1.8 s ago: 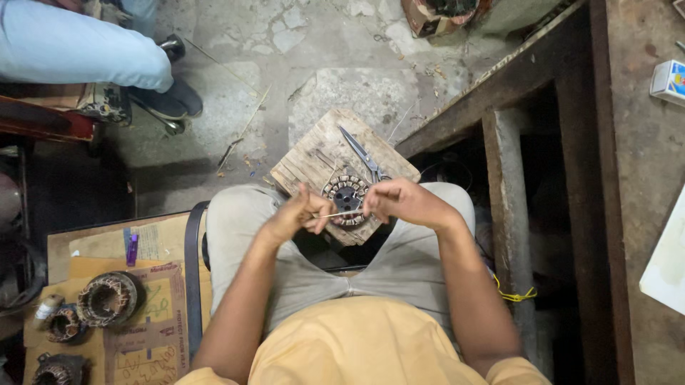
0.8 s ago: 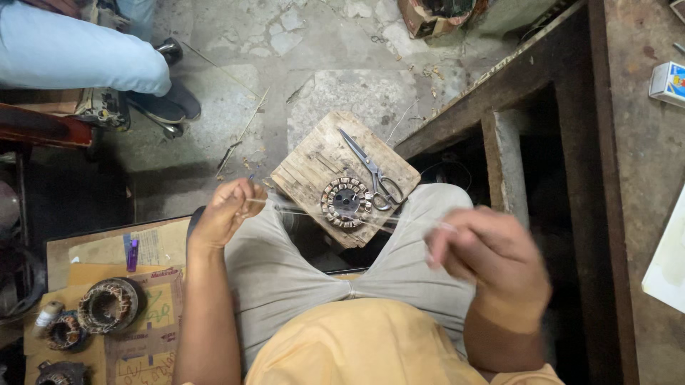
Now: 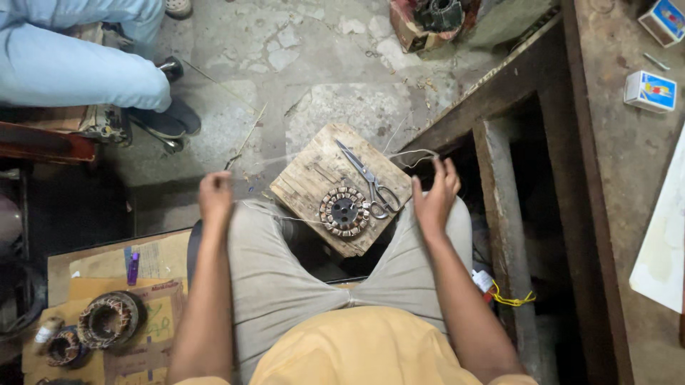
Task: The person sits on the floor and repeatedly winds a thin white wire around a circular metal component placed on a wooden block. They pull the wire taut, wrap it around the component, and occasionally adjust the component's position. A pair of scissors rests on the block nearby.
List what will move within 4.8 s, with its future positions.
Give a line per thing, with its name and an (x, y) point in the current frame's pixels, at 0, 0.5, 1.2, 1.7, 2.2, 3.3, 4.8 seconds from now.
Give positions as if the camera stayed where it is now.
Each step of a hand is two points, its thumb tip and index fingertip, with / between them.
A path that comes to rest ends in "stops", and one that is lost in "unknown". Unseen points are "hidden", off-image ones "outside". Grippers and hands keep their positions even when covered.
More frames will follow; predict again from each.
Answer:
thin white wire: (280, 158) (268, 202) (274, 201) (264, 205) (264, 207) (277, 213) (286, 219)
left hand: (225, 171)/(225, 174) (265, 177)/(245, 158) (329, 244)/(315, 211) (318, 219)/(301, 230) (326, 225)/(319, 218) (337, 227)/(332, 221) (336, 226)/(332, 226)
right hand: (415, 177)/(433, 158) (384, 192)/(407, 159) (346, 257)/(339, 227) (352, 230)/(363, 235) (351, 229)/(361, 233) (351, 230)/(358, 230) (340, 233)/(340, 224)

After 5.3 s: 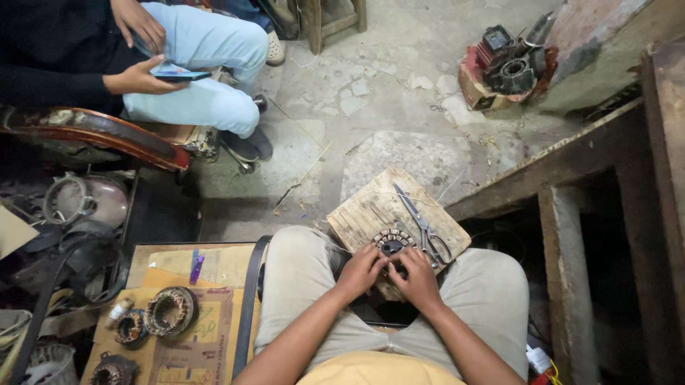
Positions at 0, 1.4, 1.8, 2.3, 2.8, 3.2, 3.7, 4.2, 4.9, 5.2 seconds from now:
thin white wire: (336, 247) (381, 258) (394, 251) (388, 256) (390, 259) (393, 251) (391, 254) (389, 254) (377, 257) (345, 210)
left hand: (385, 262)/(381, 260) (390, 262)/(388, 267) (389, 262)/(388, 262) (384, 253)/(385, 268) (388, 255)/(381, 261) (389, 278)/(382, 248) (375, 260)/(379, 253) (368, 264)/(375, 245) (371, 258)/(367, 247) (358, 244)/(356, 238)
right hand: (390, 268)/(393, 261) (398, 261)/(399, 237) (444, 360)/(459, 310) (389, 270)/(396, 251) (395, 265)/(395, 259) (402, 256)/(401, 252) (399, 256)/(398, 254) (397, 259)/(397, 256) (402, 254)/(402, 250) (403, 251)/(400, 250)

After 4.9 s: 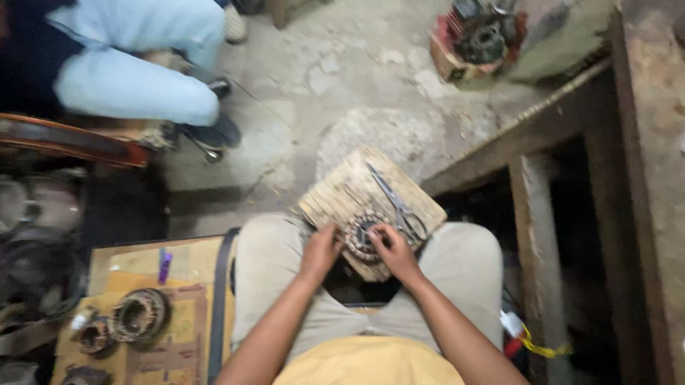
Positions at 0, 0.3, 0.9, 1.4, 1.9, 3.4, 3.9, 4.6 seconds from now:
thin white wire: (348, 241) (312, 196) (289, 177) (258, 153) (277, 159) (324, 242) (314, 140) (331, 223)
left hand: (342, 242)/(338, 232) (328, 229)/(325, 224) (266, 139)/(281, 144) (219, 92)/(217, 83) (210, 114)/(204, 94) (197, 219)/(229, 218) (192, 162)/(216, 162) (325, 219)/(304, 191)
right hand: (372, 235)/(371, 232) (372, 233)/(370, 232) (371, 231)/(366, 231) (378, 260)/(391, 273) (406, 257)/(381, 231) (362, 240)/(364, 235) (486, 117)/(478, 108) (366, 242)/(366, 236)

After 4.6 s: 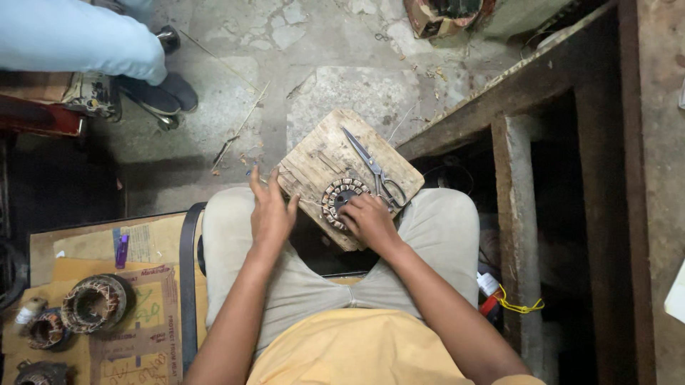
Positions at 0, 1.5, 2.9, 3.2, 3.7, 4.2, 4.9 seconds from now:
thin white wire: (305, 200) (287, 212) (346, 215) (400, 197) (278, 231) (249, 162) (246, 68)
left hand: (299, 196)/(275, 166) (336, 214)/(335, 225) (311, 200)/(323, 227) (364, 240)/(357, 217) (275, 193)/(298, 209) (186, 160)/(181, 153) (155, 130)/(145, 92)
right hand: (343, 219)/(342, 213) (341, 225)/(341, 212) (365, 196)/(394, 155) (351, 217)/(375, 200) (379, 206)/(402, 172) (357, 197)/(351, 198) (540, 78)/(511, 63)

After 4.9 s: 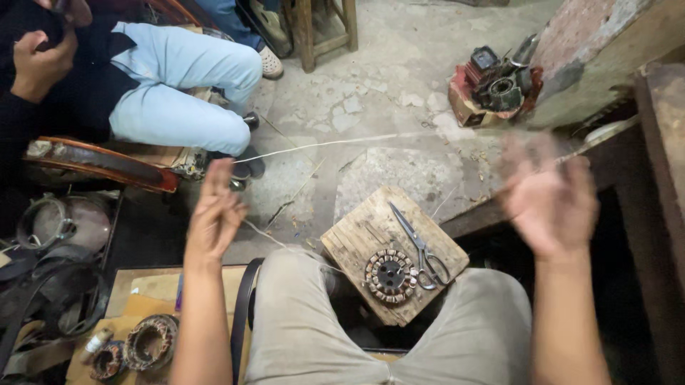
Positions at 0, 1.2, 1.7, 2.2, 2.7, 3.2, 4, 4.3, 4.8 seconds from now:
thin white wire: (305, 147) (330, 273) (329, 276) (331, 277) (329, 269) (328, 270) (382, 277) (383, 283) (380, 272)
left hand: (226, 196)/(223, 164) (386, 304)/(384, 299) (377, 291)/(373, 286) (378, 293)/(374, 285) (375, 285)/(368, 275) (377, 280)/(370, 274) (385, 280)/(380, 283) (378, 268)/(376, 282) (372, 260)/(377, 277)
right hand: (578, 169)/(547, 154) (386, 287)/(387, 281) (387, 284)/(388, 278) (387, 284)/(389, 279) (388, 283)/(389, 278) (386, 282)/(387, 276) (383, 284)/(390, 285) (384, 293)/(395, 286) (387, 282)/(387, 273)

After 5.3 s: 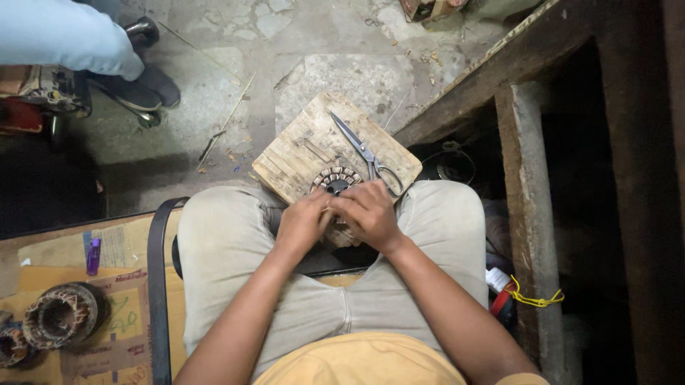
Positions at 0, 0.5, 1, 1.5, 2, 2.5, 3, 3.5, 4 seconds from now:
thin white wire: (327, 209) (312, 190) (303, 207) (325, 187) (319, 228) (280, 211) (285, 151) (260, 155) (275, 198)
left hand: (334, 213)/(331, 197) (307, 186)/(311, 179) (301, 192)/(309, 189) (254, 171)/(280, 177) (181, 156)/(204, 157) (110, 176)/(145, 161) (206, 157)/(188, 144) (223, 165)/(187, 154) (216, 179)/(182, 171)
right hand: (336, 207)/(337, 200) (334, 201)/(330, 197) (330, 210)/(329, 196) (388, 182)/(386, 181) (663, 359)/(616, 357) (523, 247)/(514, 270) (421, 155)/(444, 138) (353, 206)/(351, 191) (334, 235)/(331, 174)

